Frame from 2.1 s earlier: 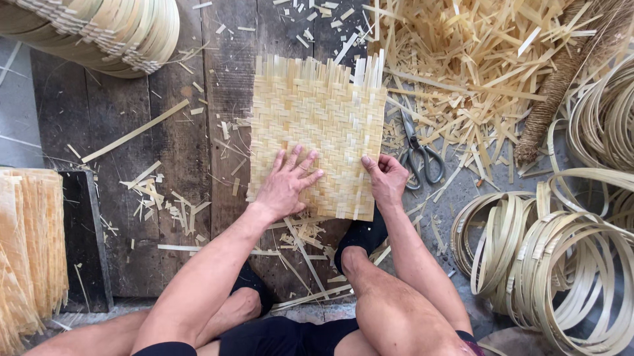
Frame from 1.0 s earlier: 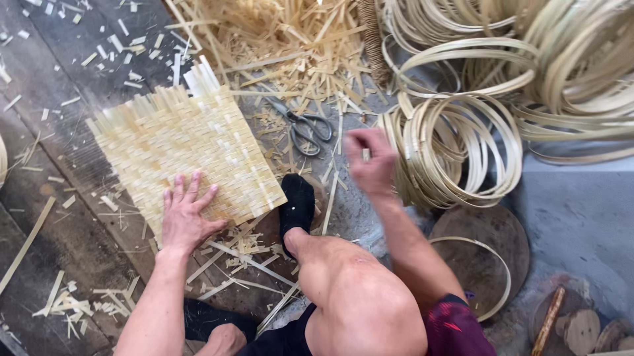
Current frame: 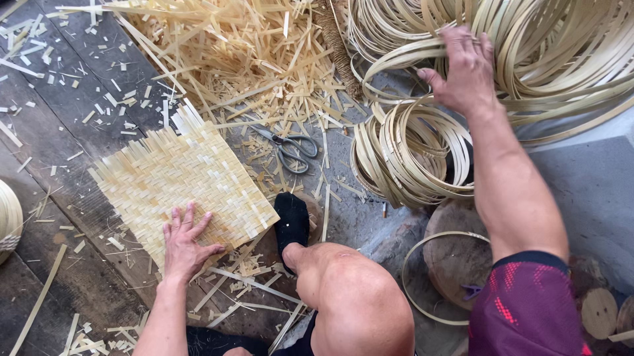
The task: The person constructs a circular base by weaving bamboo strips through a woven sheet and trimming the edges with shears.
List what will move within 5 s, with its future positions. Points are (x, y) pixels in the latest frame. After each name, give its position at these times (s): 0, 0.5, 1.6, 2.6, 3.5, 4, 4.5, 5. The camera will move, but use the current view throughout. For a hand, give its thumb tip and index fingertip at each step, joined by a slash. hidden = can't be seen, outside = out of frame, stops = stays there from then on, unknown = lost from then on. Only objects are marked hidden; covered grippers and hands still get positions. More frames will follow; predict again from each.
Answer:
thin bamboo hoop: hidden (424, 131) (237, 215) (239, 218) (199, 206) (207, 214) (189, 194) (142, 174)
thin bamboo hoop: (424, 69) (428, 123) (413, 107) stops
left hand: (225, 251)/(212, 216) (225, 250)/(212, 214) (154, 220)/(178, 218) (154, 186)/(179, 208) (94, 210)/(122, 224) (111, 216)/(131, 229) (85, 221)/(112, 232) (185, 216)/(200, 217)
right hand: (419, 72)/(443, 23) (417, 169)/(420, 161) (217, 178)/(238, 166) (176, 189)/(228, 172) (241, 118)/(237, 141) (239, 136)/(263, 156) (256, 129)/(269, 158) (237, 120)/(218, 137)

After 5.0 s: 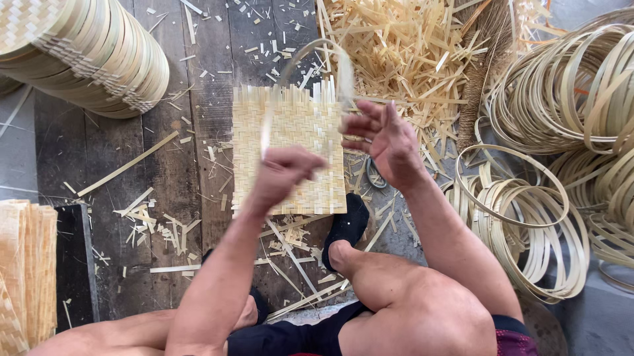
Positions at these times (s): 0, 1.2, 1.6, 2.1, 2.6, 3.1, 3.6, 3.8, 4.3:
thin bamboo hoop: (307, 107) (312, 139) (301, 128) (282, 155) (284, 156) (285, 159) (286, 160) (284, 162) (285, 152)
left hand: (317, 156)/(321, 165) (229, 123)/(240, 142) (219, 128)/(229, 125) (237, 162)/(233, 146) (239, 167)/(231, 159) (240, 169)/(235, 163) (243, 169)/(237, 166) (240, 170)/(235, 167) (282, 118)/(276, 105)
right hand: (395, 105)/(366, 112) (393, 103)/(383, 129) (368, 122)/(363, 119) (329, 153)/(337, 149) (331, 148)/(335, 146) (330, 151)/(336, 149) (330, 153)/(335, 151) (330, 154)/(336, 151) (287, 219)/(267, 164)

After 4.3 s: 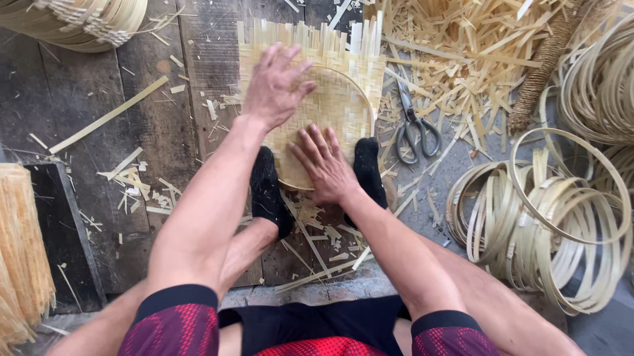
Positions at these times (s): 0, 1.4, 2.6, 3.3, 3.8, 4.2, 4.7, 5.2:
woven bamboo sheet: (315, 109) (313, 136) (309, 136) (309, 164) (276, 151) (289, 146) (300, 147) (307, 146)
thin bamboo hoop: (315, 129) (313, 138) (308, 137) (307, 162) (273, 153) (286, 147) (299, 148) (306, 147)
metal shears: (412, 123) (412, 123) (412, 123) (408, 134) (391, 139) (394, 163) (367, 146) (368, 142)
round wooden mold with block handle: hidden hidden hidden (308, 157) (274, 149) (286, 145) (300, 146) (307, 145)
left hand: (317, 84)/(311, 63) (320, 73)/(304, 92) (295, 84)/(280, 94) (288, 201)/(299, 193) (307, 174)/(267, 112) (315, 176)/(302, 118) (332, 162)/(285, 114) (328, 164)/(297, 114)
right hand: (309, 207)/(291, 140) (334, 76)/(334, 76) (365, 86)/(360, 106) (407, 159)/(411, 160) (389, 165)/(404, 153) (378, 184)/(393, 185) (366, 158)/(387, 145) (374, 154)/(389, 144)

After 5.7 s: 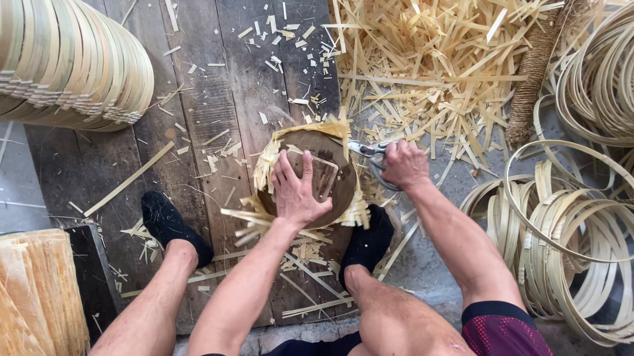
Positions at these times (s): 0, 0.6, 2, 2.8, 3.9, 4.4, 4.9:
woven bamboo sheet: (309, 178) (304, 181) (307, 188) (304, 191) hidden hidden hidden
round wooden mold with block handle: (311, 177) (306, 180) (308, 187) stops
bunch of woven bamboo offcuts: hidden (361, 141) (354, 160) (379, 165) (366, 179) (367, 173) (370, 172)
left hand: (329, 201)/(305, 148) (314, 214)/(323, 156) (322, 217)/(309, 152) (334, 193)/(285, 151) (310, 225)/(324, 165) (334, 202)/(308, 158) (324, 219)/(325, 169)
right hand: (391, 156)/(398, 155) (382, 156)/(394, 147) (370, 164)/(384, 149) (387, 150)/(393, 146) (379, 162)/(388, 152) (379, 155)/(385, 148) (384, 160)/(391, 152)

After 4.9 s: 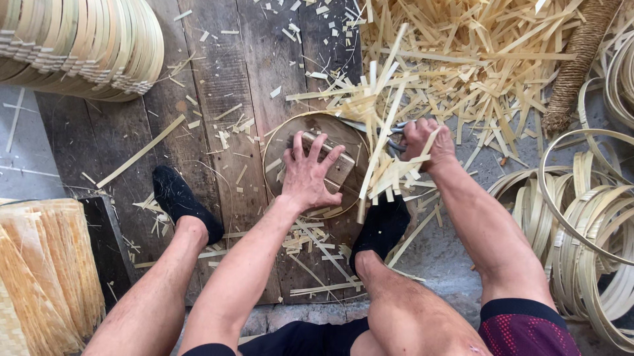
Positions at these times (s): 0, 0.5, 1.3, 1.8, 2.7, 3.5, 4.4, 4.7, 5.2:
thin bamboo hoop: (317, 166) (313, 168) (315, 158) (322, 157) (323, 162) (324, 152) (325, 147) (319, 142) (362, 108)
metal shears: (388, 133) (384, 132) (463, 105) (460, 135) stops
round wooden mold with block handle: (317, 165) (314, 167) (315, 158) (323, 160) (323, 164) (324, 153) (325, 147) (325, 141) (375, 115)
bunch of woven bamboo offcuts: (388, 153) (382, 152) (454, 62) hidden hidden hidden hidden hidden hidden
left hand: (337, 200)/(340, 148) (323, 210)/(342, 163) (339, 193)/(334, 140) (328, 113)/(321, 103) (279, 131)/(274, 128) (292, 178)/(297, 180) (304, 186)/(302, 180) (285, 161)/(280, 138) (327, 136)/(330, 110)
right hand: (404, 142)/(412, 133) (399, 144)/(409, 133) (442, 112)/(440, 121) (386, 156)/(390, 150) (370, 170)/(372, 169) (370, 178)/(366, 183) (376, 147)/(377, 149) (349, 184)/(390, 101) (350, 145)/(432, 89)

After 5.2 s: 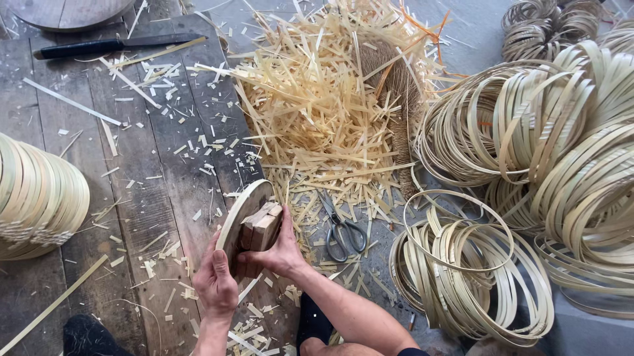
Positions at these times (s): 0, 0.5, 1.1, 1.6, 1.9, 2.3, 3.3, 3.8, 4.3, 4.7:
woven bamboo sheet: hidden hidden (217, 240) (171, 241) (223, 262) (221, 252) (211, 232) outside outside outside
thin bamboo hoop: (244, 227) (253, 221) (217, 240) (171, 241) (223, 262) (221, 252) (211, 232) outside outside outside
round wooden mold with block handle: (253, 228) (262, 225) (284, 245) (259, 243) (283, 253) (268, 252) (227, 249) stops
left hand: (219, 256)/(219, 236) (238, 232)/(231, 215) (182, 234)/(178, 229) (91, 243)/(100, 238) (164, 241)/(167, 240) (257, 229)/(241, 222) (231, 290)/(234, 272) outside outside outside
right hand: (242, 258)/(291, 202) (249, 254)/(297, 202) (303, 248)/(289, 240) (303, 243)/(283, 246) (291, 267)/(283, 264) (290, 274)/(290, 269) (281, 273)/(283, 270) (284, 267)/(287, 265) (283, 262)/(285, 260) (282, 260)/(285, 257)

